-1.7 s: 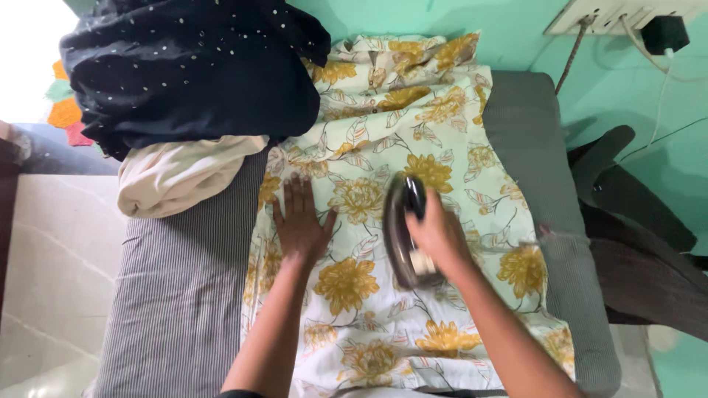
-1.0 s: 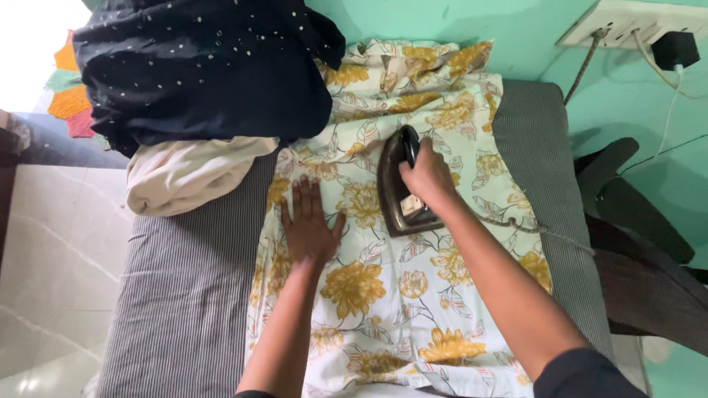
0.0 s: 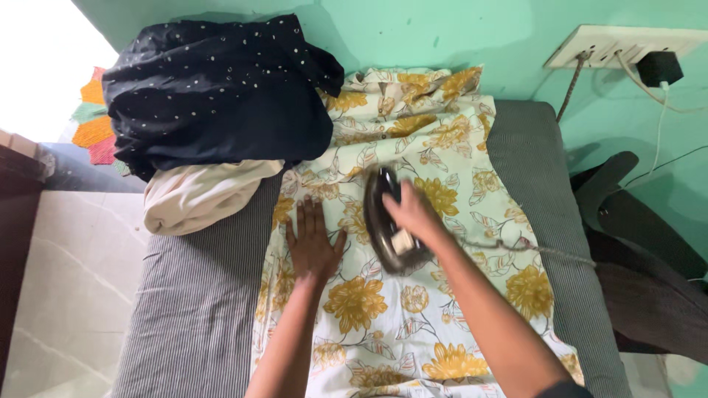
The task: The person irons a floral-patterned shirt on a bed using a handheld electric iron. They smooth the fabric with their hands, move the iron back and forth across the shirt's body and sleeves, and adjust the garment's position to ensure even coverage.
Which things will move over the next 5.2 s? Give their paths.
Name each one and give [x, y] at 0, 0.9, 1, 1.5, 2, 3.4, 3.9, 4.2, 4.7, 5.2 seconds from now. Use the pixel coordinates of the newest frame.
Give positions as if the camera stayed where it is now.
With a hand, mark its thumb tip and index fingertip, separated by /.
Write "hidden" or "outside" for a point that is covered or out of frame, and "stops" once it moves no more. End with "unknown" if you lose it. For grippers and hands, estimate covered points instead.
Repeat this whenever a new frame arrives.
dark electric iron: [394, 221] [445, 185] [441, 203] [501, 321] [471, 208] [414, 280] [402, 212] [390, 283] [387, 245] [377, 220]
left hand: [343, 229]/[315, 200] [342, 227]/[312, 199] [342, 226]/[312, 198] [439, 248]/[424, 213] [440, 243]/[423, 208] [351, 223]/[329, 190] [350, 219]/[332, 188] [348, 219]/[334, 193] [338, 220]/[337, 202] [328, 218]/[329, 203]
right hand: [384, 195]/[400, 188] [445, 161]/[459, 160] [439, 176]/[451, 175] [516, 300]/[532, 306] [473, 182]/[490, 182] [412, 250]/[429, 248] [400, 177]/[417, 184] [391, 253]/[407, 255] [386, 215]/[404, 215] [376, 189]/[395, 187]

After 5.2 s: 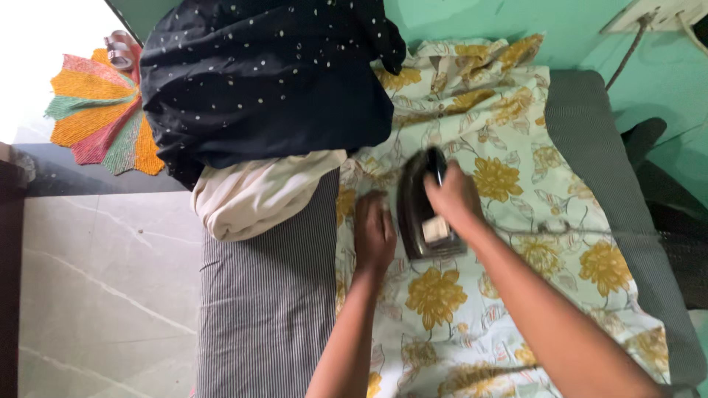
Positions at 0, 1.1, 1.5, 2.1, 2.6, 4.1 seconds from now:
dark electric iron: [427, 208] [398, 267] [373, 206] [368, 245] [378, 300] [366, 316]
left hand: [383, 211]/[383, 194] [330, 198]/[326, 201] [346, 242]/[334, 238] [321, 270]/[310, 262] [315, 263]/[316, 262] [256, 233]/[262, 233]
right hand: [425, 175]/[443, 173] [392, 242]/[404, 227] [360, 178]/[377, 164] [358, 220]/[372, 207] [368, 279]/[380, 264] [357, 302]/[365, 290]

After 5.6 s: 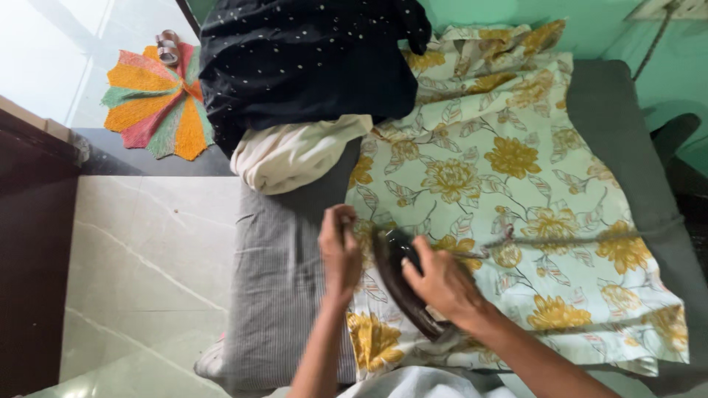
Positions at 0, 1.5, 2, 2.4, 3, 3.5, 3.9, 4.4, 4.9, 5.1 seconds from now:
dark electric iron: [412, 282] [464, 167] [483, 238] [436, 172] [392, 258] [430, 202] [546, 202] [579, 264] [605, 154] [603, 134]
white shirt with yellow flowers: [498, 205] [498, 205] [498, 205] [498, 205] [498, 205] [498, 205] [498, 205] [498, 205] [498, 205] [480, 185]
left hand: [346, 220]/[351, 213] [401, 212]/[373, 187] [396, 211]/[367, 185] [393, 205]/[371, 182] [261, 207]/[263, 191] [335, 197]/[338, 186] [412, 191]/[369, 173] [409, 196]/[368, 176] [403, 192]/[365, 173] [354, 184]/[333, 184]
right hand: [404, 263]/[414, 252] [454, 143]/[468, 138] [457, 229]/[469, 209] [417, 152]/[430, 143] [364, 266]/[356, 249] [407, 194]/[408, 183] [542, 181]/[557, 170] [583, 248]/[590, 241] [606, 132]/[624, 130] [597, 110]/[625, 95]

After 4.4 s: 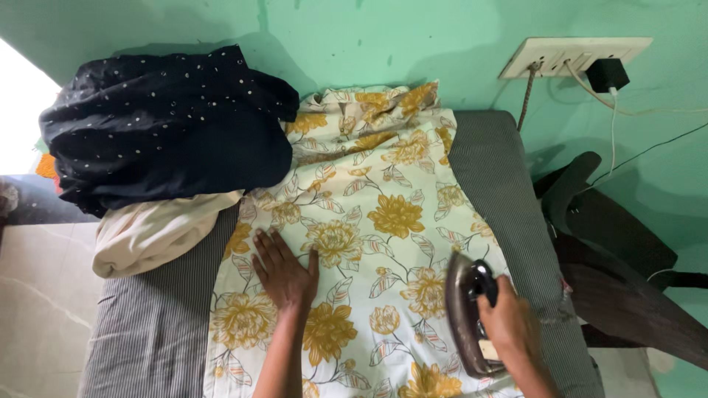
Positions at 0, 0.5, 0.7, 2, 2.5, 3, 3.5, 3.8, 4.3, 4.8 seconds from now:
dark electric iron: [477, 316] [513, 195] [505, 178] [513, 182] stops
white shirt with yellow flowers: [365, 252] [365, 252] [366, 242] [367, 246] [351, 249] [361, 248] [378, 262] [362, 259] [356, 253] [355, 263]
left hand: [311, 247]/[267, 228] [305, 242]/[266, 225] [260, 234]/[240, 233] [352, 267]/[336, 241] [466, 310]/[456, 293] [468, 326]/[453, 307] [356, 386]/[352, 364] outside/[329, 386] outside/[268, 392] [225, 386]/[217, 387]
right hand: [484, 299]/[496, 289] [517, 172]/[535, 169] [504, 152]/[530, 136] [498, 292]/[509, 283] [509, 297]/[486, 297] [524, 329]/[530, 316] [465, 352]/[467, 338] [430, 363]/[425, 353] [443, 383]/[441, 359] outside/[316, 380]

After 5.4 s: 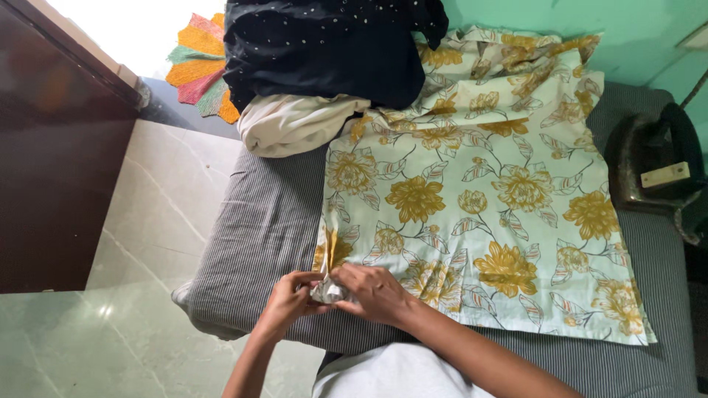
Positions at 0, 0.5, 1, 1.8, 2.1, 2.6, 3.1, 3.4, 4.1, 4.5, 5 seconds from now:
dark electric iron: [655, 163] [655, 163] [655, 163] [655, 163] [655, 163] [655, 163] [630, 176] [618, 221] [492, 160] [497, 301] [470, 183]
left hand: [316, 289]/[324, 276] [306, 278]/[298, 278] [300, 284]/[293, 286] [361, 236]/[346, 213] [352, 250]/[321, 218] [431, 232]/[404, 191] [469, 228]/[450, 184] [468, 227]/[448, 186] [437, 211]/[414, 177] [428, 204]/[409, 166] [428, 203]/[407, 168]
right hand: [338, 303]/[338, 276] [332, 288]/[326, 278] [324, 318]/[321, 301] [445, 259]/[458, 233] [547, 267]/[581, 244] [655, 183]/[689, 175] [640, 159]/[663, 159] [625, 217]/[643, 200] [487, 138]/[507, 132] [502, 303]/[517, 281] [466, 161]/[488, 146]

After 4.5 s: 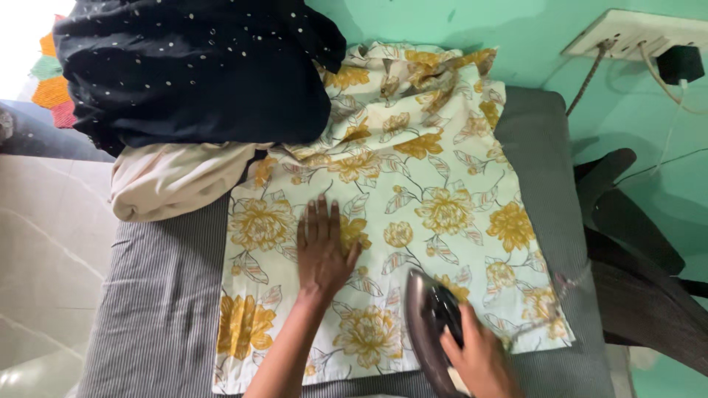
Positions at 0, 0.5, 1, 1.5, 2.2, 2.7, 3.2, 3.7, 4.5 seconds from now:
dark electric iron: [438, 334] [400, 207] [417, 325] [391, 258] [419, 266] [481, 316] [497, 317] [506, 248] [501, 248]
left hand: [359, 239]/[332, 200] [359, 235]/[332, 200] [346, 241]/[330, 209] [327, 236]/[322, 207] [331, 232]/[324, 204] [332, 234]/[323, 205] [386, 244]/[363, 214] [413, 254]/[380, 219] [414, 258]/[381, 223]
right hand: [444, 330]/[456, 303] [394, 182]/[415, 162] [412, 308]/[431, 284] [382, 228]/[401, 212] [420, 243]/[441, 230] [486, 291]/[508, 285] [502, 296]/[524, 283] [506, 226]/[526, 215] [502, 225]/[520, 211]

